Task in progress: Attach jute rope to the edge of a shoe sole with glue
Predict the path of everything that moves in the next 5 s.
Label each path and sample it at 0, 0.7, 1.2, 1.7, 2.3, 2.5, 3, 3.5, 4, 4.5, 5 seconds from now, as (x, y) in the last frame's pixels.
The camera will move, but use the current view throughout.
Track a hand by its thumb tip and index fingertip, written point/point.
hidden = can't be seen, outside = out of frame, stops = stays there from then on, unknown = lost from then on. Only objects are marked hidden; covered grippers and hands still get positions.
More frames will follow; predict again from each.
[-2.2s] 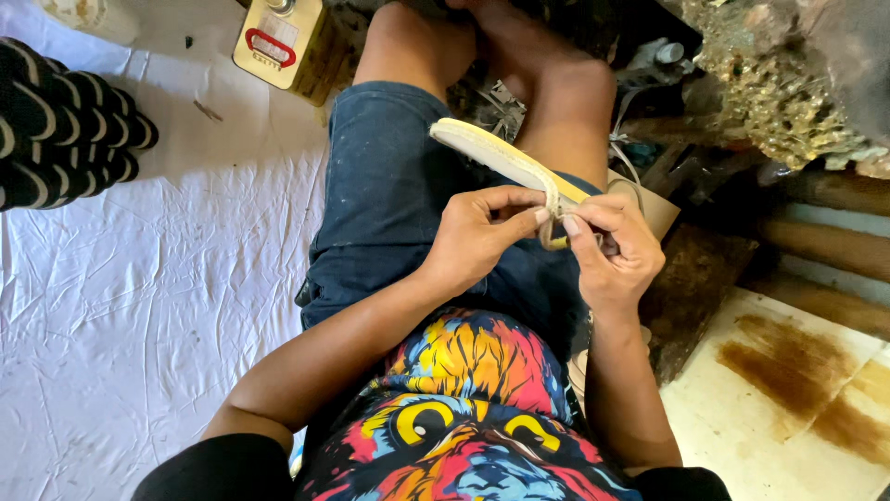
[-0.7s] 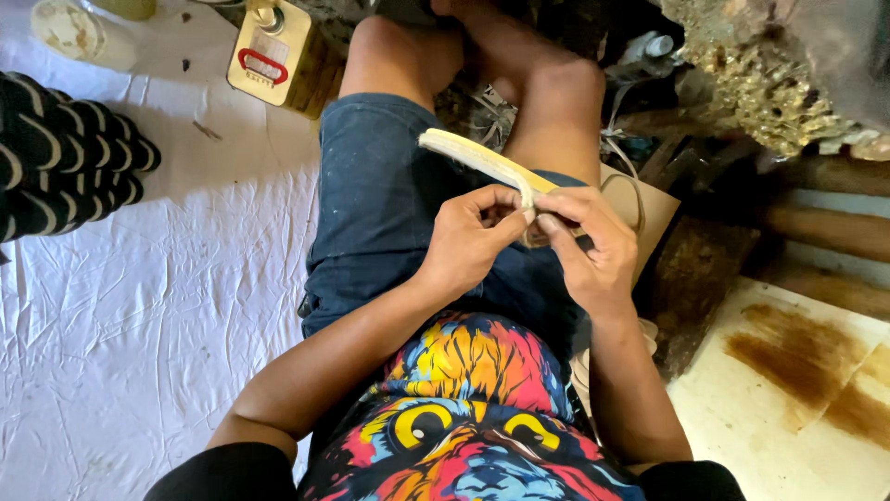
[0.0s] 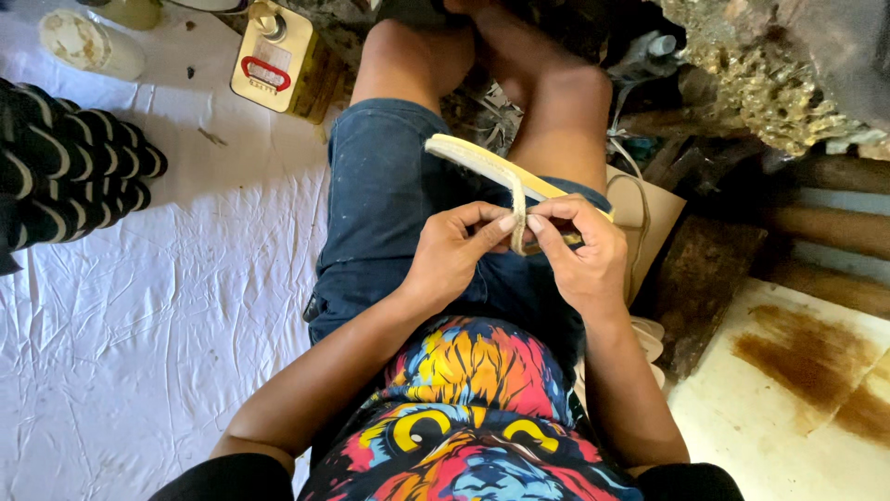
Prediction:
cream shoe sole with yellow edge: (515, 175) (514, 175) (527, 178) (547, 158) (537, 118) (522, 115) (549, 74) (533, 64) (530, 81) (536, 82) (525, 86)
braided jute rope: (519, 230) (513, 229) (518, 224) (548, 199) (553, 173) (543, 170) (560, 145) (558, 135) (558, 155) (566, 159) (544, 159)
orange-handled scissors: hidden outside outside outside outside outside outside (880, 132) (595, 205) (599, 205) outside
left hand: (515, 221)/(519, 220) (510, 226)/(509, 221) (522, 207)/(516, 212) (540, 180)/(534, 194) (546, 151)/(541, 160) (533, 157)/(534, 157) (552, 108)/(546, 117) (550, 90)/(541, 98) (551, 108)/(547, 112) (562, 111)/(557, 118) (532, 110)/(523, 129)
right hand: (531, 218)/(530, 216) (560, 201)/(556, 195) outside outside outside outside outside (815, 147)/outside (574, 218)/(559, 221) (568, 215)/(563, 233) outside

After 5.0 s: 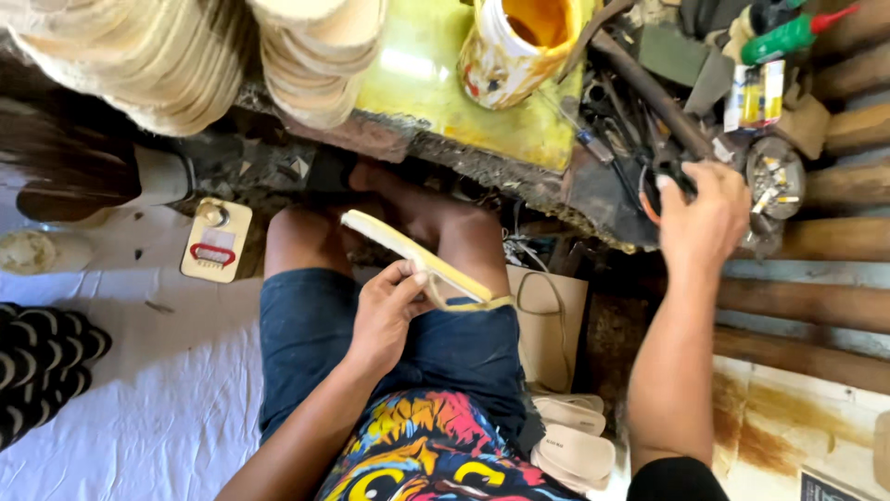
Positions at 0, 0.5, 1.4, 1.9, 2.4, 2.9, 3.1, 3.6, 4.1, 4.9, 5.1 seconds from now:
cream shoe sole with yellow edge: (417, 256) (400, 254) (388, 270) (391, 255) (384, 256) (386, 263) (389, 259) (388, 258) (372, 252) stops
braided jute rope: (442, 303) (415, 301) (412, 301) (418, 293) (416, 295) (419, 299) (418, 298) (415, 300) (395, 278) (400, 286) (410, 295)
screwdriver with clear blue handle: (583, 135) (593, 186) (638, 73) (455, 295) (448, 294) (488, 269) (489, 267) (580, 132) (565, 147) stops
left hand: (425, 271)/(423, 284) (399, 274)/(398, 282) (386, 273)/(385, 280) (401, 267)/(398, 266) (400, 267)/(397, 267) (400, 268)/(398, 269) (400, 269)/(396, 270) (395, 276)/(391, 272) (397, 266)/(393, 266) (397, 277)/(389, 272) (397, 277)/(392, 271)
right hand: (667, 181)/(686, 167) (593, 195)/(596, 182) (646, 73)/(650, 69) (465, 299)/(459, 293) (456, 298)/(448, 292) (500, 279)/(486, 275) (500, 274)/(488, 269) (573, 137)/(578, 131) (400, 284)/(393, 275) (406, 289)/(403, 273) (412, 286)/(409, 270)

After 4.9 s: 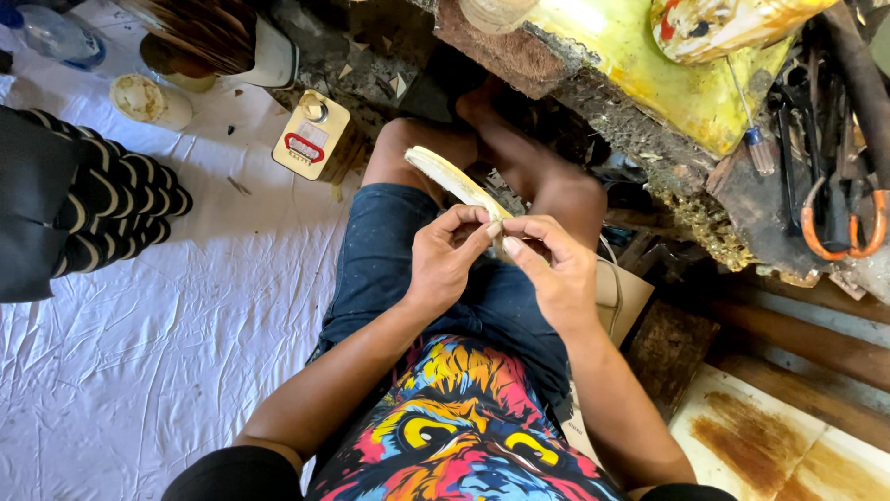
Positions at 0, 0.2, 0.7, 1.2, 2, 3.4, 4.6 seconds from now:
braided jute rope: (498, 237) (503, 249) (497, 256) (492, 244) (491, 248) (494, 244) (500, 241)

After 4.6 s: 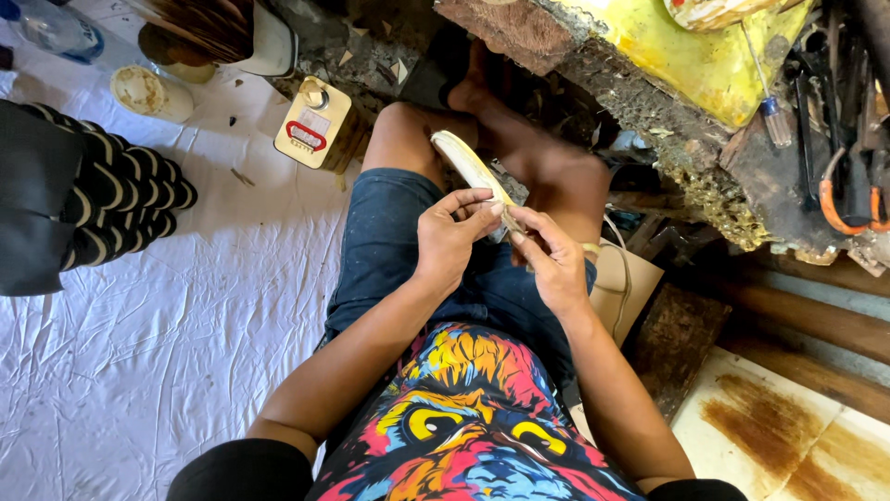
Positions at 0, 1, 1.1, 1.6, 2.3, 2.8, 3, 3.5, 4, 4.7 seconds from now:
cream shoe sole with yellow edge: (480, 178) (529, 231) (532, 237) (539, 299) (528, 294) (471, 194) (495, 186) (530, 211) (536, 217) (537, 214)
braided jute rope: (506, 223) (553, 244) (553, 248) (560, 236) (559, 261) (517, 218) (532, 201) (542, 245) (552, 231) (557, 223)
left hand: (499, 206)/(490, 194) (506, 238)/(483, 208) (537, 259)/(527, 195) (540, 251)/(551, 245) (504, 292)/(521, 242) (444, 217)/(457, 204) (459, 212)/(473, 197) (493, 233)/(506, 219) (502, 237)/(512, 223) (503, 237)/(509, 227)
right hand: (514, 235)/(513, 210) (561, 250)/(571, 228) (564, 256)/(579, 227) (592, 230)/(588, 223) (599, 277)/(602, 260) (572, 238)/(576, 225) (521, 262)/(508, 255) (542, 249)/(548, 248) (550, 235)/(556, 235) (538, 224)/(547, 228)

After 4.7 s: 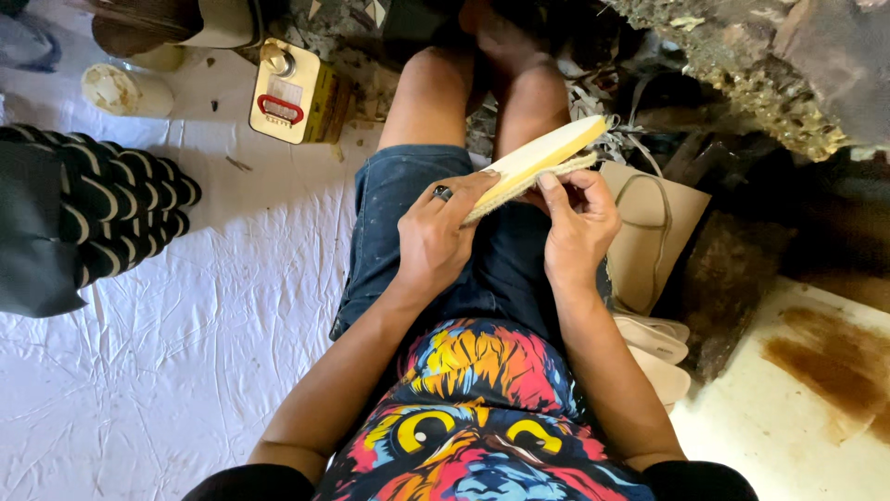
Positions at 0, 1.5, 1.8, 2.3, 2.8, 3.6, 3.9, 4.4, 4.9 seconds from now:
cream shoe sole with yellow edge: (528, 164) (557, 158) (554, 159) (553, 160) (551, 159) (556, 201) (548, 202) (549, 206) (522, 233)
braided jute rope: (556, 170) (609, 154) (611, 151) (613, 146) (609, 143) (624, 191) (612, 173) (619, 170) (603, 199)
left hand: (491, 198)/(496, 186) (539, 194)/(563, 152) (539, 194)/(564, 152) (535, 196)/(560, 147) (588, 172)/(595, 119) (572, 226)/(587, 164) (556, 228)/(570, 166) (547, 234)/(562, 177) (560, 262)/(552, 149)
right hand: (537, 174)/(548, 176) (604, 159)/(606, 160) (603, 156)/(604, 159) (596, 150)/(600, 158) (584, 151)/(593, 156) (623, 190)/(634, 185) (606, 175)/(615, 172) (600, 175)/(610, 170) (564, 212)/(580, 200)

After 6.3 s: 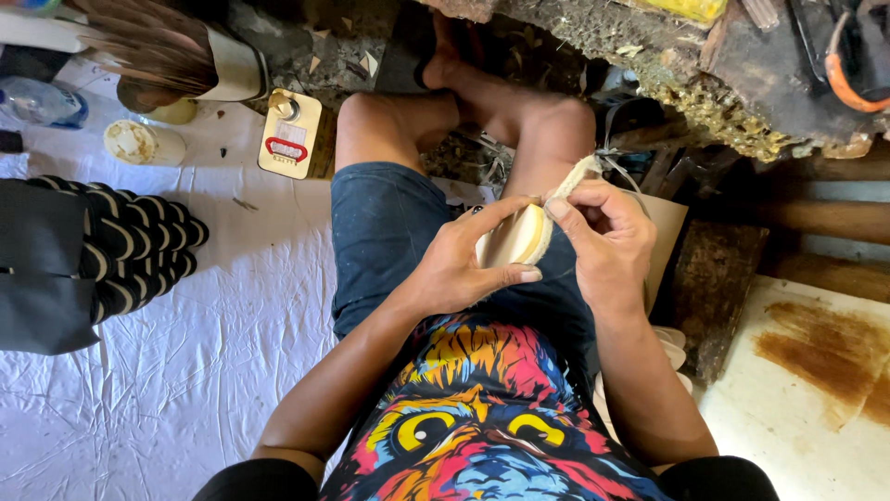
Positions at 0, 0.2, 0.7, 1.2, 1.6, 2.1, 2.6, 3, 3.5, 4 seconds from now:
cream shoe sole with yellow edge: (515, 242) (516, 243) (491, 241) (486, 246) (487, 251) (481, 248) (459, 232) (459, 238) (466, 240) (467, 240)
braided jute rope: (570, 184) (570, 189) (544, 220) (561, 252) (546, 244) (539, 236) (492, 241) stops
left hand: (537, 277)/(532, 196) (540, 279)/(537, 195) (519, 274)/(514, 206) (508, 283)/(519, 241) (506, 291)/(518, 253) (496, 288)/(508, 252) (449, 294)/(444, 251) (435, 303)/(436, 270) (436, 308)/(440, 276) (436, 309)/(439, 278)
right hand: (547, 200)/(562, 208) (549, 210)/(563, 210) (520, 246)/(530, 242) (553, 259)/(560, 252) (539, 256)/(545, 254) (529, 251)/(531, 251) (468, 274)/(472, 266) (490, 261)/(483, 252) (485, 263)/(491, 258) (480, 263)/(488, 260)

